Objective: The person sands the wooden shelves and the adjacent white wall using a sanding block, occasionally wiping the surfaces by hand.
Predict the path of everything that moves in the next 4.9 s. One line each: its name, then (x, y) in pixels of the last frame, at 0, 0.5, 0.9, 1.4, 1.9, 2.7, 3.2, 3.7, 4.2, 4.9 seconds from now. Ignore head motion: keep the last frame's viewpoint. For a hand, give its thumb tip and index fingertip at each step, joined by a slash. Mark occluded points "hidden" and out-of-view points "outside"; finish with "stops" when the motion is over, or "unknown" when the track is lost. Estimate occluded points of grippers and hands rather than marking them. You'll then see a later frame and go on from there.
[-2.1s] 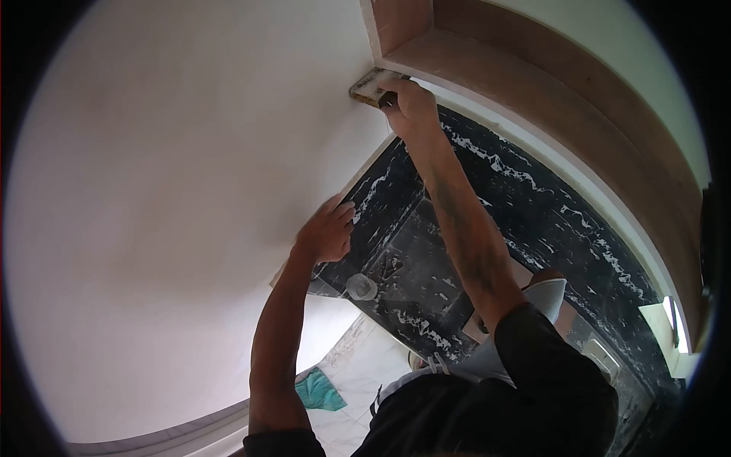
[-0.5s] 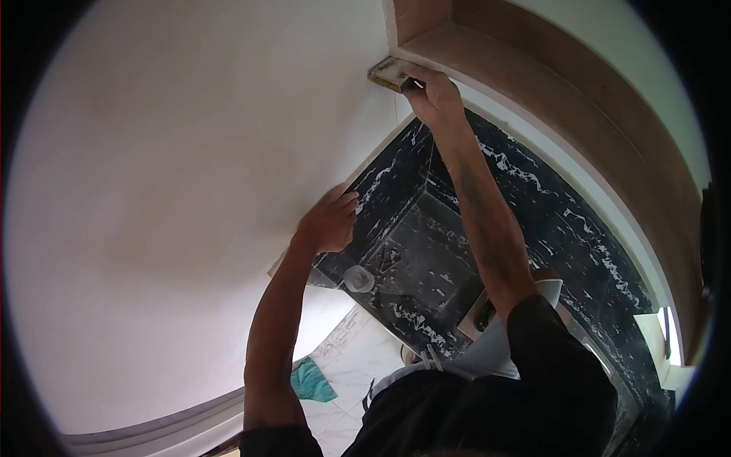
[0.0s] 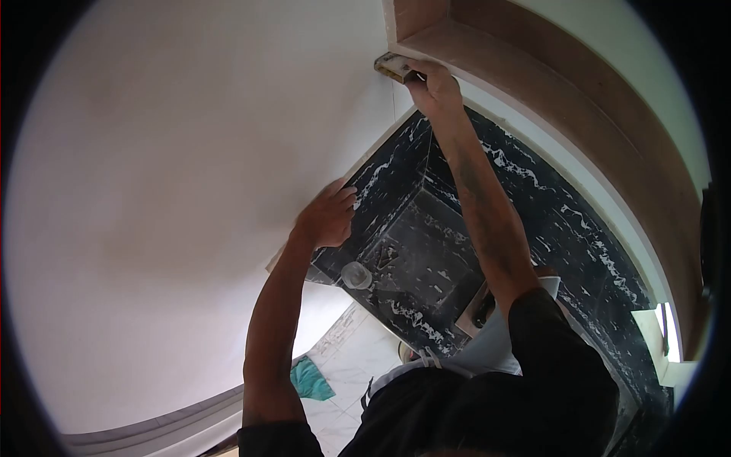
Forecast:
sanding block: (395, 67) (387, 73) (389, 73) (398, 68) (395, 70) (395, 70) (414, 82) (397, 70) (416, 77) (515, 136)
right hand: (399, 68)/(406, 51) (395, 70)/(397, 60) (400, 66)/(403, 53) (439, 50)/(426, 40) (430, 59)/(423, 48) (425, 59)/(416, 47) (428, 62)/(428, 50) (419, 67)/(417, 56) (452, 70)/(439, 56) (534, 126)/(517, 105)

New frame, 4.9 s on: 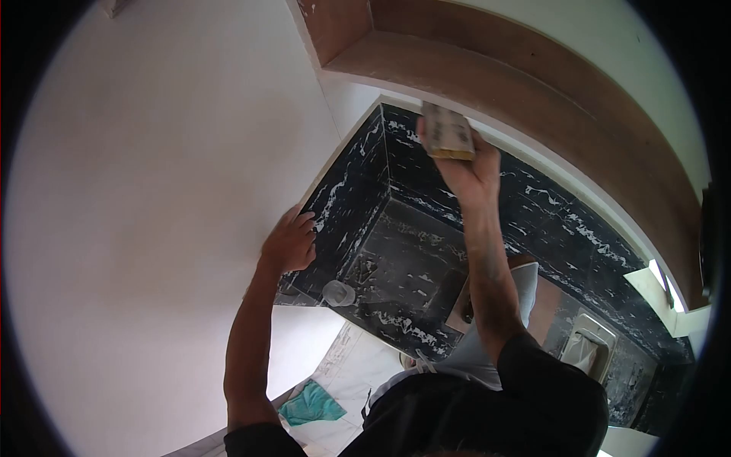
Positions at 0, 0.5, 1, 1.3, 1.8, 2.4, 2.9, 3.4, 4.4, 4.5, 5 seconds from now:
sanding block: (447, 131) (420, 117) (518, 162) (427, 118) (654, 277) (670, 301) (671, 307) (673, 304) (371, 102) (405, 116) (664, 291)
right hand: (464, 116)/(443, 99) (453, 94)/(432, 84) (548, 143)/(527, 126) (477, 93)/(452, 81) (661, 278)/(665, 262) (673, 305)/(676, 289) (678, 317)/(684, 303) (677, 311)/(683, 295) (401, 86)/(388, 73) (437, 103)/(420, 86) (671, 297)/(671, 277)

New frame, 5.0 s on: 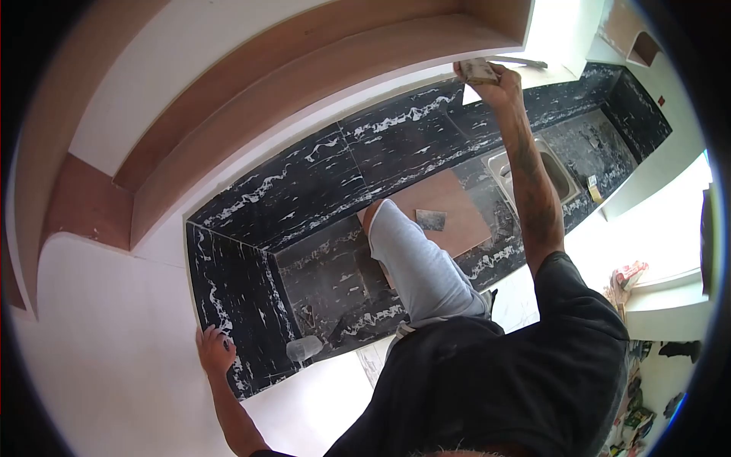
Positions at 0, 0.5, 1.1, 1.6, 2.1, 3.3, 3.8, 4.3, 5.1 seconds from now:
sanding block: (477, 71) (456, 125) (316, 210) (321, 227) (315, 224) (312, 230) (274, 224) (198, 205) (177, 223)
left hand: (228, 342)/(224, 339) (219, 263)/(224, 252) (177, 198)/(206, 186) (135, 242)/(154, 232) (153, 220)/(174, 210) (155, 229)/(170, 216) (183, 266)/(185, 256) (228, 354)/(216, 339) (231, 355)/(222, 343)
right hand: (488, 64)/(470, 55) (470, 123)/(452, 107) (321, 195)/(301, 195) (320, 212)/(304, 215) (315, 211)/(300, 214) (312, 217)/(297, 220) (274, 209)/(260, 216) (192, 182)/(176, 192) (167, 209)/(155, 217)

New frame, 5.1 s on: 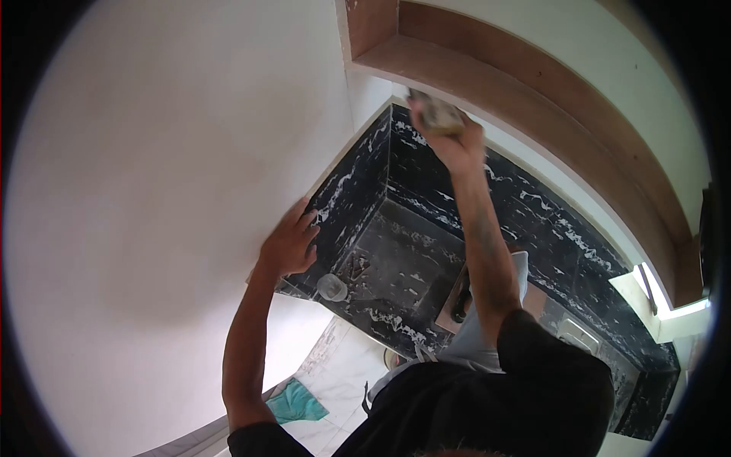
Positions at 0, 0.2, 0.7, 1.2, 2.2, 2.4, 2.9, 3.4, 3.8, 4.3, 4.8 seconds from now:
sanding block: (437, 113) (420, 106) (465, 128) (435, 107) (394, 142) (430, 207) (450, 286) (466, 279) (466, 274) stops
left hand: (313, 250)/(317, 232) (313, 246)/(316, 230) (312, 249)/(314, 235) (314, 250)/(315, 236) (312, 246)/(313, 235) (313, 246)/(312, 233) (320, 232)/(319, 218) (347, 52)/(329, 46) (346, 31)/(337, 29) stops
right hand: (448, 94)/(423, 80) (448, 98)/(422, 85) (474, 112)/(450, 96) (458, 93)/(432, 79) (414, 132)/(384, 119) (447, 198)/(418, 186) (455, 277)/(439, 273) (470, 272)/(456, 264) (474, 266)/(459, 260) stops

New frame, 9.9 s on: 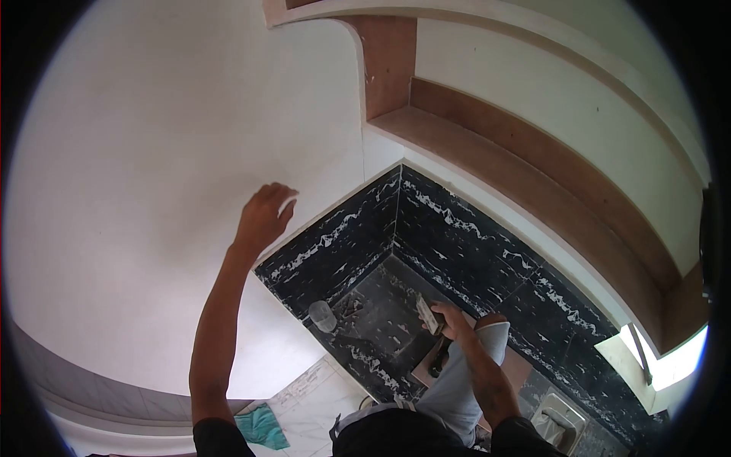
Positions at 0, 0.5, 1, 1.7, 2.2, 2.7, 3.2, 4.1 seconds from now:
sanding block: (429, 314) (432, 315) (401, 225) (367, 45) (367, 52) (364, 44) (360, 42) (365, 75)
left hand: (290, 203)/(293, 194) (294, 255)/(298, 249) (292, 267)/(300, 254) (293, 264)/(294, 254) stops
right hand: (433, 306)/(424, 302) (436, 306)/(426, 301) (413, 209)/(395, 207) (365, 45)/(378, 32) (364, 52)/(373, 37) (362, 52)/(369, 35) (358, 55)/(366, 37) (360, 75)/(369, 58)

